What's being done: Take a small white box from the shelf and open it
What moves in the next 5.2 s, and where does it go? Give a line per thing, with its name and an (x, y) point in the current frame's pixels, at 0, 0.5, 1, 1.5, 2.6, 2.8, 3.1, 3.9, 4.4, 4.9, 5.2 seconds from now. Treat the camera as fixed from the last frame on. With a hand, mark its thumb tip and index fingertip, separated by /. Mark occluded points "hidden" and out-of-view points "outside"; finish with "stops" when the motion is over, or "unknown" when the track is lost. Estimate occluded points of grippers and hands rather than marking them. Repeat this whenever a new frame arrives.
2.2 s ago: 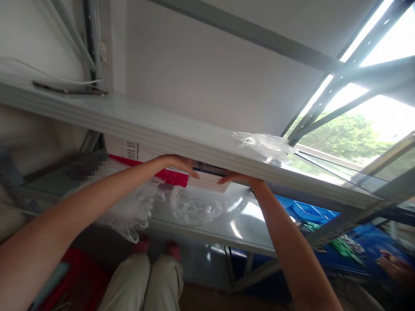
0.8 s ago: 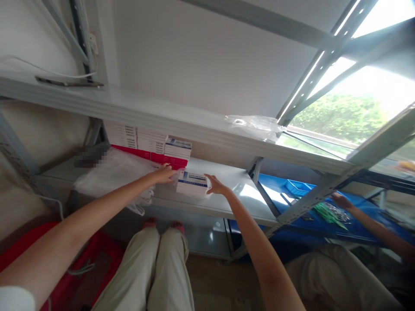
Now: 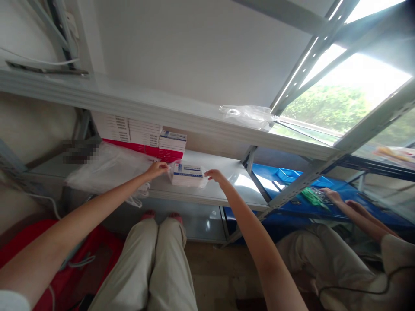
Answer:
clear plastic bag: (187, 178) (186, 176) (186, 176) (188, 168) (180, 172) (180, 174) (180, 170) (180, 168) (179, 170) (176, 172) (182, 174)
left hand: (170, 170)/(169, 170) (172, 163)/(171, 162) (164, 167)/(168, 168) (172, 148)/(171, 146) (165, 173)/(166, 176) (167, 177)/(168, 179) (167, 164)/(170, 161) (186, 151)/(187, 151) (189, 153)/(190, 153) (179, 157)/(182, 155) (187, 168)/(185, 165)

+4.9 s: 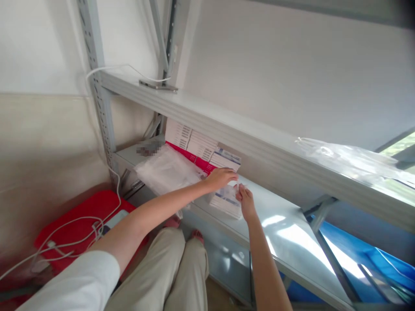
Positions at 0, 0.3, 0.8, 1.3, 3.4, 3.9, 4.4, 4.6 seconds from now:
stack of small white boxes with blue stripe: (226, 201) (226, 201) (226, 201) (226, 201) (293, 211) (295, 214) (292, 215) (290, 213)
clear plastic bag: (226, 197) (231, 201) (228, 197) (227, 198) (291, 208) stops
left hand: (234, 182)/(238, 181) (238, 197)/(236, 192) (235, 183)/(234, 185) unknown
right hand: (241, 184)/(236, 189) (242, 190)/(239, 193) (240, 189)/(232, 186) (242, 194)/(237, 196) (292, 222)/(295, 222) (298, 226)/(298, 225) (296, 230)/(303, 229) (287, 240)/(295, 235)

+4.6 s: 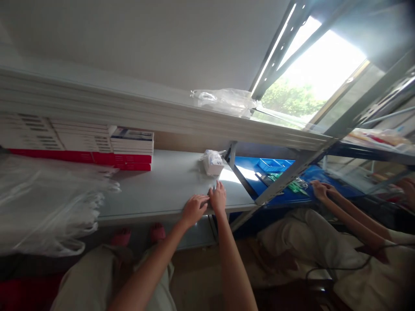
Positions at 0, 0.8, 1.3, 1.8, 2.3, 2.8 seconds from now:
clear plastic bag: hidden (16, 210) (26, 212) (56, 211) (111, 203) (142, 209)
left hand: (207, 206)/(213, 200) (19, 214)/(18, 202) (21, 218)/(32, 222) (42, 184)/(46, 184) (116, 201)/(134, 200) (116, 210)/(122, 217)
right hand: (213, 189)/(218, 181) (204, 209)/(205, 199) (203, 210)/(205, 200) (131, 208)/(140, 183) (158, 190)/(150, 182) (174, 196)/(170, 192)

